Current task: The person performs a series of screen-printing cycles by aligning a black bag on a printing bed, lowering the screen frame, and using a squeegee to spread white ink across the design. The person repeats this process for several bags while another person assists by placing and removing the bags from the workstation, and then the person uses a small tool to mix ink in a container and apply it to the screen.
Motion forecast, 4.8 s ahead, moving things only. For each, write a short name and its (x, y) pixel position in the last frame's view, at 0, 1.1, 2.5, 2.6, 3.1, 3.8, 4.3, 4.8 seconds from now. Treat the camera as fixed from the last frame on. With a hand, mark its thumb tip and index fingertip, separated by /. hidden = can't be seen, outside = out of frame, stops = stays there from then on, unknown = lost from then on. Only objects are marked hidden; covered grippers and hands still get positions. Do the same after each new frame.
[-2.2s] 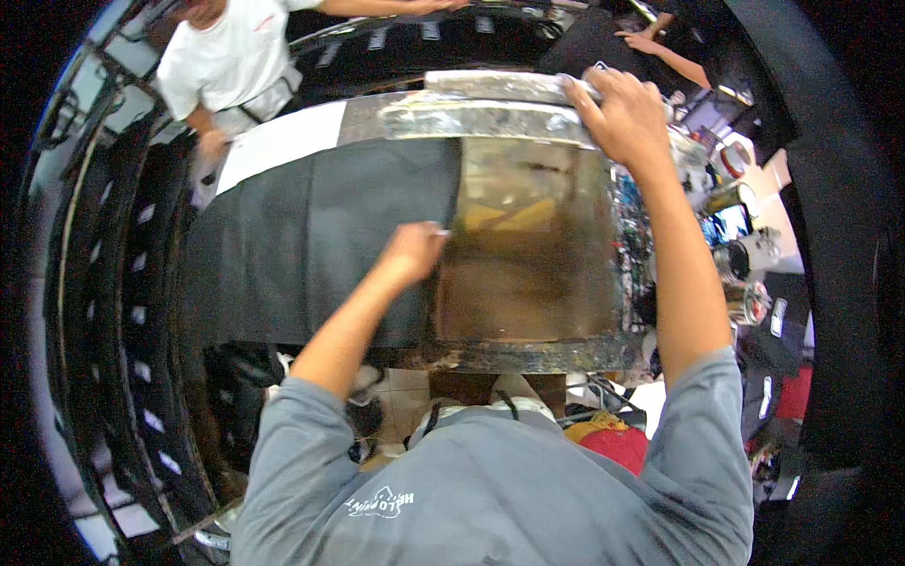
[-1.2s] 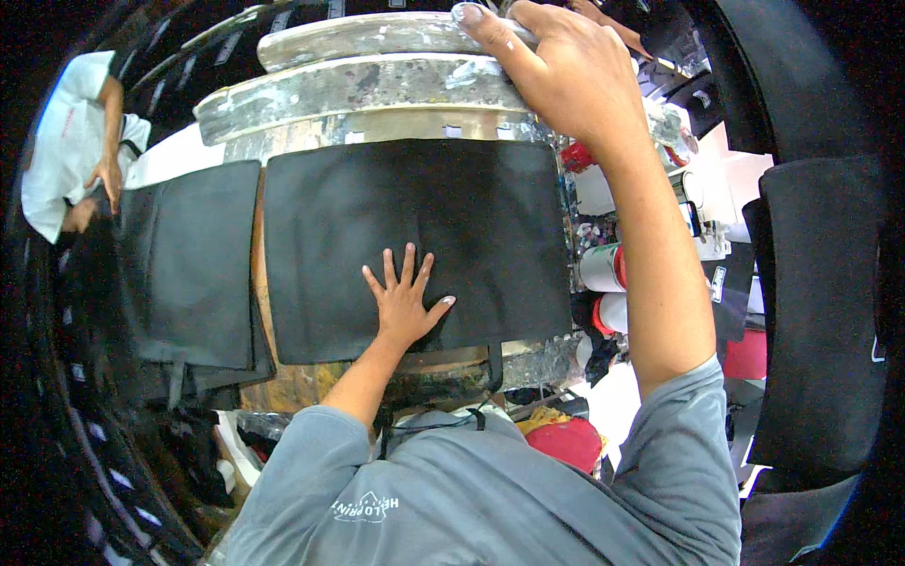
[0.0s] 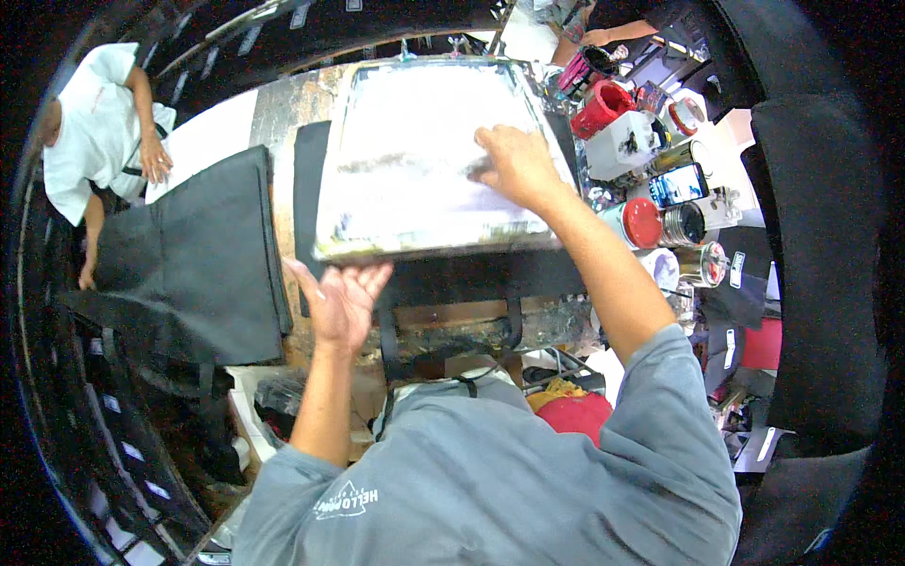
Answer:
ink-stained screen printing frame: (436, 156) (440, 167) (440, 167) (442, 167) (432, 122) (409, 93) (424, 107) (423, 111)
wooden squeegee: (431, 158) (426, 143) (437, 242) (442, 257) (438, 135) (420, 38) (426, 67) (430, 72)
black tote bag: (436, 226) (436, 226) (436, 226) (436, 226) (436, 226) (283, 225) (102, 260) (102, 260)
black tote bag: (191, 262) (191, 262) (191, 262) (191, 262) (191, 262) (191, 262) (191, 262) (201, 289)
left hand: (281, 264)/(351, 241) (418, 153)/(386, 119) (385, 278)/(335, 231) (375, 291)/(336, 253) (325, 230)/(275, 202) (138, 226)/(123, 232) (318, 304)/(310, 315) (260, 277)/(256, 280)
right hand: (476, 174)/(484, 147) (470, 150)/(464, 129) (485, 244)/(487, 224) (485, 258)/(486, 235) (492, 141)/(535, 124) (510, 34)/(547, 18) (516, 70)/(549, 63) (508, 88)/(542, 78)

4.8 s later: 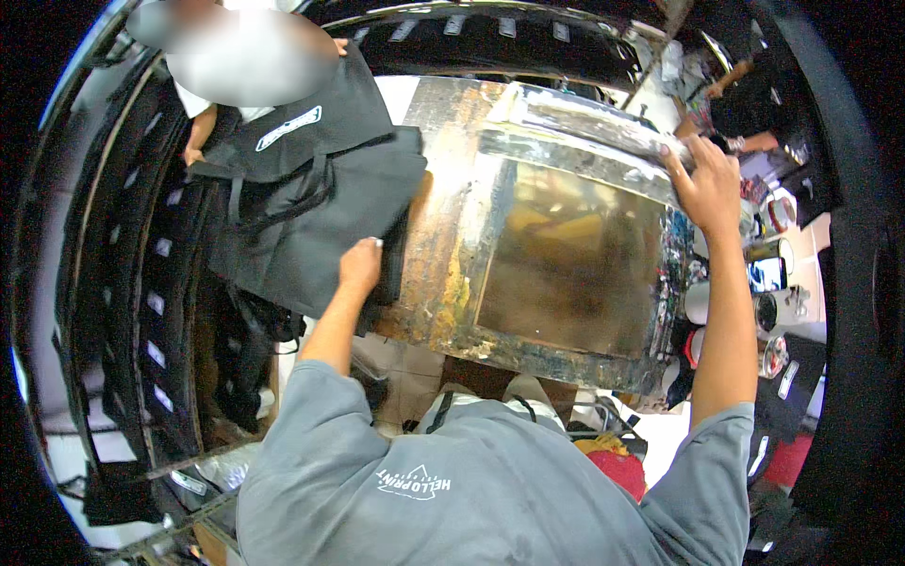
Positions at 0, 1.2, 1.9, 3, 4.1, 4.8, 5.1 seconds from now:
ink-stained screen printing frame: (587, 149) (604, 118) (583, 200) (575, 206) (588, 202) (646, 149) (630, 130)
wooden squeegee: (605, 119) (619, 84) (578, 228) (574, 201) (576, 268) (636, 103) (623, 87)
black tote bag: (318, 233) (567, 239) (561, 249) (561, 249) (561, 249) (543, 256) (407, 213)
left hand: (378, 245)/(371, 247) (586, 295)/(592, 247) (445, 254)/(478, 272) (546, 201)/(530, 186) (480, 271)/(461, 246) (414, 220)/(397, 229) (252, 169)/(237, 170)
right hand: (664, 152)/(687, 151) (668, 88)/(694, 120) (619, 259)/(633, 239) (612, 221)/(614, 204) (591, 281)/(615, 265) (650, 105)/(675, 120) (648, 91)/(672, 107)

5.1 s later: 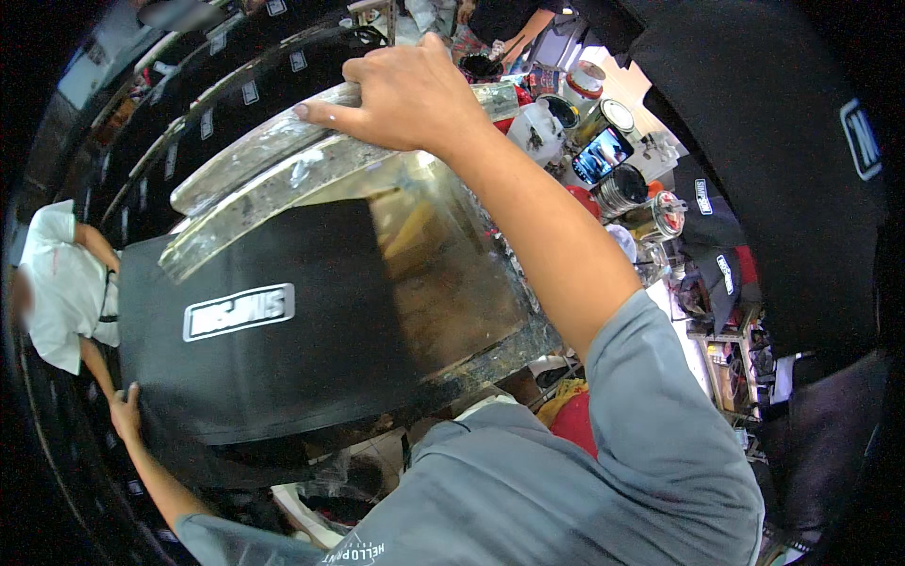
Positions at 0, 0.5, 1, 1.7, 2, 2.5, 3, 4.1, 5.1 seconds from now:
ink-stained screen printing frame: (325, 170) (321, 194) (317, 195) (314, 195) (310, 175) (310, 177) (372, 234) (379, 238) (364, 233)
wooden squeegee: (290, 134) (312, 148) (313, 151) (299, 148) (292, 130) (288, 139) (382, 262) (372, 241) (389, 301)
black tote bag: (262, 333) (187, 366) (187, 366) (187, 366) (187, 366) hidden hidden hidden hidden
black tote bag: (195, 369) (195, 369) (222, 404) (382, 308) (387, 277) (387, 273) (393, 283) stops
left hand: (133, 386)/(125, 392) (349, 395)/(344, 402) (282, 379)/(276, 379) (429, 330)/(397, 289) (432, 293)/(402, 252) (406, 273)/(369, 236) (297, 368)/(347, 349) (343, 266)/(324, 255) (334, 348)/(295, 332)
right hand: (307, 120)/(368, 95) (365, 127)/(414, 97) (362, 128)/(406, 99) (343, 126)/(394, 92) (324, 99)/(398, 90) (323, 101)/(395, 88) (439, 262)/(436, 232) (420, 222)/(413, 216) (428, 289)/(441, 259)

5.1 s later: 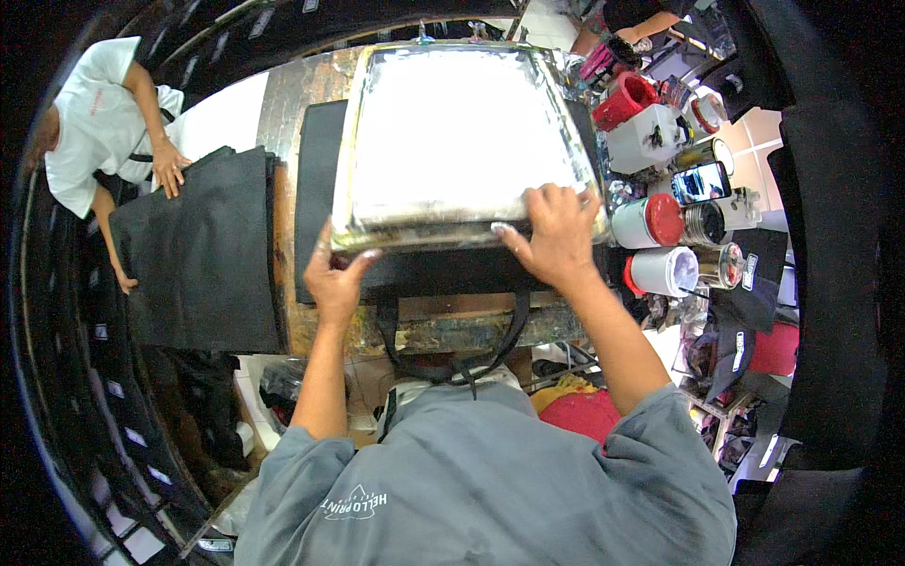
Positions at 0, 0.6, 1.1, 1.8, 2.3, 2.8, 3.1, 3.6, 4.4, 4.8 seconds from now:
ink-stained screen printing frame: (460, 141) (437, 49) (434, 64) (428, 81) (429, 58) (457, 25) (462, 26) (471, 73) (483, 111) (486, 112)
wooden squeegee: (460, 219) (447, 2) (450, 20) (436, 45) (448, 17) outside outside (467, 62) (476, 170) (477, 170)
black tote bag: (452, 212) (439, 206) (250, 214) (165, 180) (165, 180) (165, 180) (165, 180) (165, 180) hidden hidden
black tote bag: (198, 255) (198, 255) (198, 255) (214, 271) (341, 259) (451, 204) (460, 196) (463, 213) hidden hidden
left hand: (376, 250)/(337, 219) (274, 219)/(259, 221) (137, 219)/(119, 219) (280, 272)/(277, 273) (464, 265)/(440, 218) (566, 201)/(538, 155) (577, 197)/(549, 153) (487, 217)/(450, 177) (468, 211)/(487, 206) (467, 212)/(483, 208)
right hand: (506, 223)/(531, 199) outside/(583, 25) (545, 22)/(579, 14) (529, 56)/(567, 43) (522, 24)/(571, 21) outside/(583, 7) outside/(581, 6) (518, 75)/(567, 64) (503, 199)/(545, 175) (501, 201)/(542, 177)

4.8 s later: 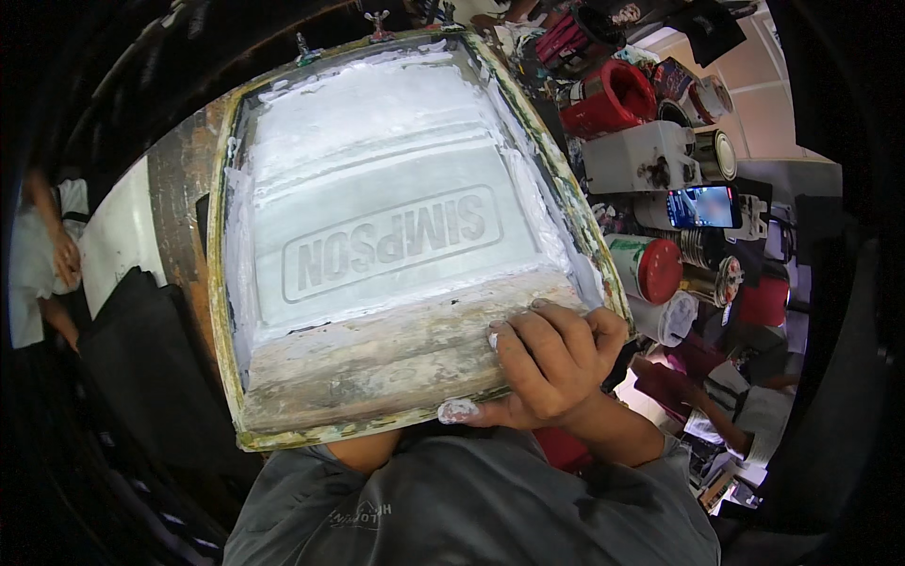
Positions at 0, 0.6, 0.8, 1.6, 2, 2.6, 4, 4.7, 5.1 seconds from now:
ink-stained screen printing frame: (403, 226) (397, 233) (396, 233) (387, 235) (379, 246) (361, 298) (386, 228) (392, 230) (370, 268)
wooden squeegee: (410, 354) (407, 354) (407, 355) (405, 357) (400, 359) (376, 299) (383, 227) (415, 342) (376, 327)
left hand: (414, 313)/(433, 289) (415, 313)/(431, 290) (415, 314)/(431, 291) (417, 320)/(430, 296) (434, 340)/(446, 313) (199, 474)/(271, 370) (356, 248)/(321, 244) (343, 367)/(299, 349) (266, 382)/(210, 369)
right hand: (451, 405)/(503, 335) (453, 408)/(502, 333) (454, 408)/(503, 334) (454, 411)/(508, 335) (457, 402)/(511, 327) (458, 300)/(517, 238) (445, 215)/(439, 202) (462, 332)/(467, 313) (456, 337)/(527, 280)

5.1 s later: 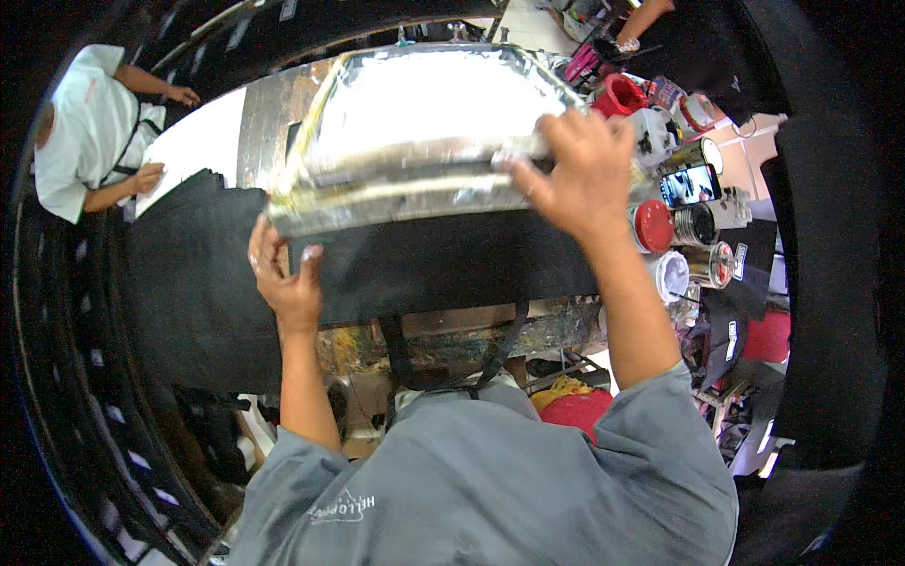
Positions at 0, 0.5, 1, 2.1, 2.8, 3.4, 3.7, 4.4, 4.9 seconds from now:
ink-stained screen printing frame: (445, 134) (407, 71) (414, 119) (415, 97) (423, 53) (445, 167) stops
wooden squeegee: (445, 156) (418, 18) (431, 69) (424, 44) (420, 3) (437, 170) (446, 237) (431, 127) (442, 219)
black tote bag: (445, 248) (426, 208) (422, 21) (422, 21) (422, 21) (422, 21) (422, 21) hidden hidden
black tote bag: (201, 283) (201, 283) (201, 283) (389, 262) (439, 208) (439, 225) stops
left hand: (316, 249)/(268, 228) (258, 257)/(247, 258) (234, 304)/(230, 320) (446, 284)/(423, 234) (512, 234)/(493, 183) (305, 280)/(367, 249) (332, 283)/(384, 276) (409, 141)/(381, 116) (414, 230)/(390, 218)
right hand: (496, 166)/(541, 139) (501, 15)/(566, 34) (528, 77)/(564, 55) (500, 46)/(552, 35) outside/(563, 19) (499, 181)/(513, 148) (502, 240)/(501, 215) (482, 137)/(481, 119) (499, 224)/(491, 206)

